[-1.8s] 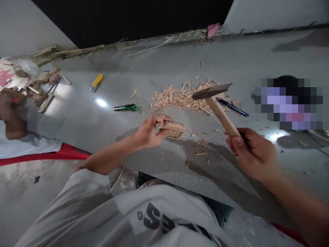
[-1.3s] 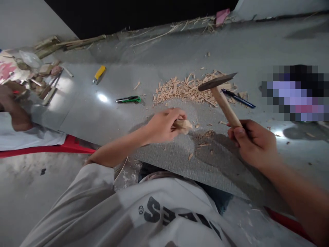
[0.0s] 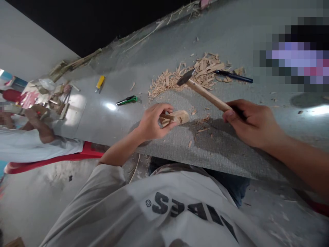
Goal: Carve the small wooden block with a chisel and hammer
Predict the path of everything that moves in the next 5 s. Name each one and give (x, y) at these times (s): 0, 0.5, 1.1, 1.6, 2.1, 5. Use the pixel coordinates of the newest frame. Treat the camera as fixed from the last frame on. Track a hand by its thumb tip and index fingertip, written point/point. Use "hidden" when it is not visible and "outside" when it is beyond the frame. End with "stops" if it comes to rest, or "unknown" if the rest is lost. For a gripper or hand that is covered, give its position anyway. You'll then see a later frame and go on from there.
wooden-handled hammer: (207, 94) (211, 94) (205, 98) (209, 93) (219, 86) hidden
small wooden block: (176, 119) (174, 119) (173, 118) (171, 119) (172, 119) (179, 105)
small chisel: (168, 117) (168, 118) (167, 117) (161, 115) (150, 103) (180, 94)
left hand: (174, 123)/(173, 111) (175, 122)/(172, 115) (173, 121)/(171, 113) (170, 113)/(166, 114) (153, 105)/(158, 103) (184, 98)/(185, 103)
right hand: (220, 112)/(220, 113) (215, 118)/(221, 117) (218, 117)/(225, 120) (223, 113)/(222, 115) (230, 111)/(225, 110) unknown

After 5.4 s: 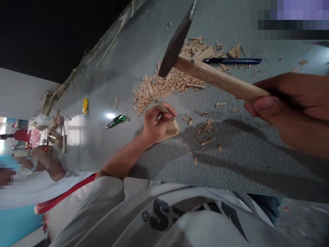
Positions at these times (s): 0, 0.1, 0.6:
wooden-handled hammer: (216, 78) (215, 78) (206, 89)
right hand: (255, 103)/(236, 100) (251, 102)/(235, 99) (240, 109)/(228, 105)

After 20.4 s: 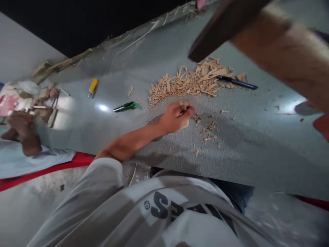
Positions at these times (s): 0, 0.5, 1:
wooden-handled hammer: hidden (227, 115) (284, 78)

